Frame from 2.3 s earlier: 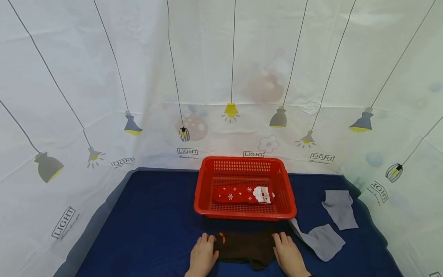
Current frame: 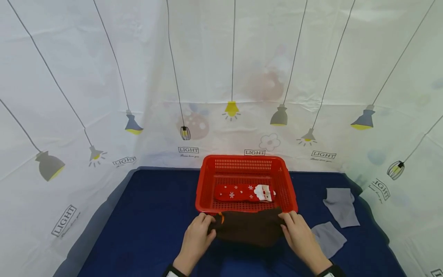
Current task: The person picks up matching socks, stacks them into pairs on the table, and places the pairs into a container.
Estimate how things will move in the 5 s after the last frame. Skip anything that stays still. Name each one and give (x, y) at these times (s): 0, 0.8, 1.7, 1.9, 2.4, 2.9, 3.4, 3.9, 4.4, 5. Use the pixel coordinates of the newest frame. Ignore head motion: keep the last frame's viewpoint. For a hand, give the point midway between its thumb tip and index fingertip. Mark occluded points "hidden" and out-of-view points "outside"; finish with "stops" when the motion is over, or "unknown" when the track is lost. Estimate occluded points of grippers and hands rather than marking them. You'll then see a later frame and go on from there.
pair of brown socks: (248, 227) (244, 206) (244, 189) (244, 187) (244, 188) (243, 188) (243, 189) stops
left hand: (215, 222) (215, 200) (217, 185) (217, 183) (219, 181) (221, 179) (222, 177) (220, 179) (218, 180) (220, 186)
right hand: (278, 217) (273, 197) (269, 180) (268, 179) (264, 179) (261, 178) (261, 177) (260, 179) (264, 185) (258, 188)

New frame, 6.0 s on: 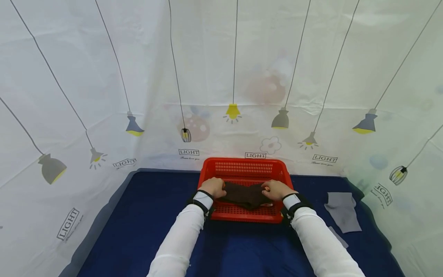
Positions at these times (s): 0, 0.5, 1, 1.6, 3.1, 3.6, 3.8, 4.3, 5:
gray sock: (340, 239) (340, 239) (340, 239) (340, 239) (321, 236) (321, 235) (322, 235) (319, 239) (294, 240)
left hand: (226, 188) (225, 188) (225, 201) (223, 231) (223, 241) stops
right hand: (260, 188) (258, 188) (259, 201) (259, 229) (300, 235) (303, 236) (305, 236) (305, 237) (282, 238)

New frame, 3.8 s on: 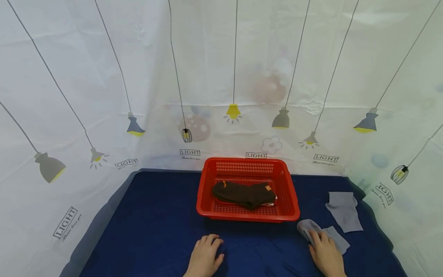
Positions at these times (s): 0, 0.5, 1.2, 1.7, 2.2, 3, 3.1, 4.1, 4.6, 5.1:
gray sock: (323, 235) (319, 238) (295, 240) (282, 240) (270, 239) (262, 245) (261, 245) (263, 247) (260, 247) (258, 249)
right hand: (306, 235) (306, 237) (283, 238) (270, 236) (259, 239) (260, 233) (263, 232) (264, 230) (262, 231) (248, 231)

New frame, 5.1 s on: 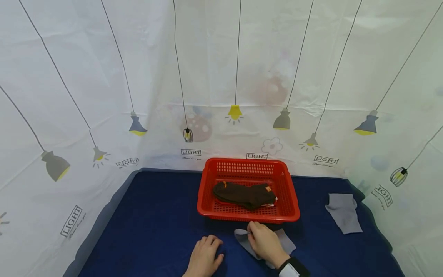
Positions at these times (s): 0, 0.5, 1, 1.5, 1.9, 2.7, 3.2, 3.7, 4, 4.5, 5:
gray sock: (260, 246) (264, 247) (265, 248) (266, 247) (249, 245) (247, 245) (248, 245) (248, 246) (248, 248) stops
left hand: (224, 246) (226, 242) (229, 246) (226, 246) (221, 242) (213, 239) (219, 241) (221, 246) stops
right hand: (248, 231) (234, 241) (231, 246) (234, 248) (247, 245) (266, 245) (271, 243) (274, 246) (275, 246) (278, 246) (276, 242)

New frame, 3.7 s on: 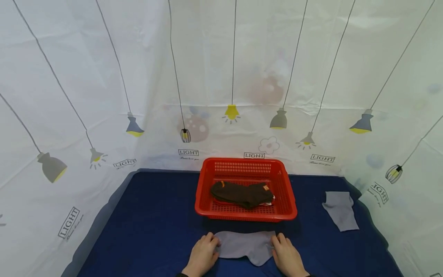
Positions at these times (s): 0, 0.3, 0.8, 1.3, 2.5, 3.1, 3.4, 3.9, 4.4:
right hand: (271, 244) (273, 244) (276, 244) (274, 241) (278, 236) (304, 217) (314, 208) (325, 208) (328, 211)

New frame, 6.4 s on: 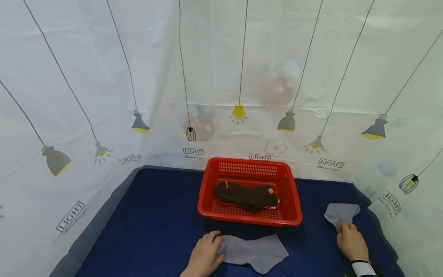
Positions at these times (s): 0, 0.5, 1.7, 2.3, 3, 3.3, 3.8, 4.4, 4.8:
gray sock: (341, 217) (330, 223) (299, 234) (285, 239) (268, 237) (265, 238) (255, 238) stops
left hand: (225, 243) (225, 243) (225, 244) (226, 246) (226, 246) (227, 248) (229, 247) (231, 244) (235, 246)
right hand: (335, 228) (324, 236) (285, 241) (265, 241) (245, 236) (241, 236) (245, 236) (274, 240) (278, 243)

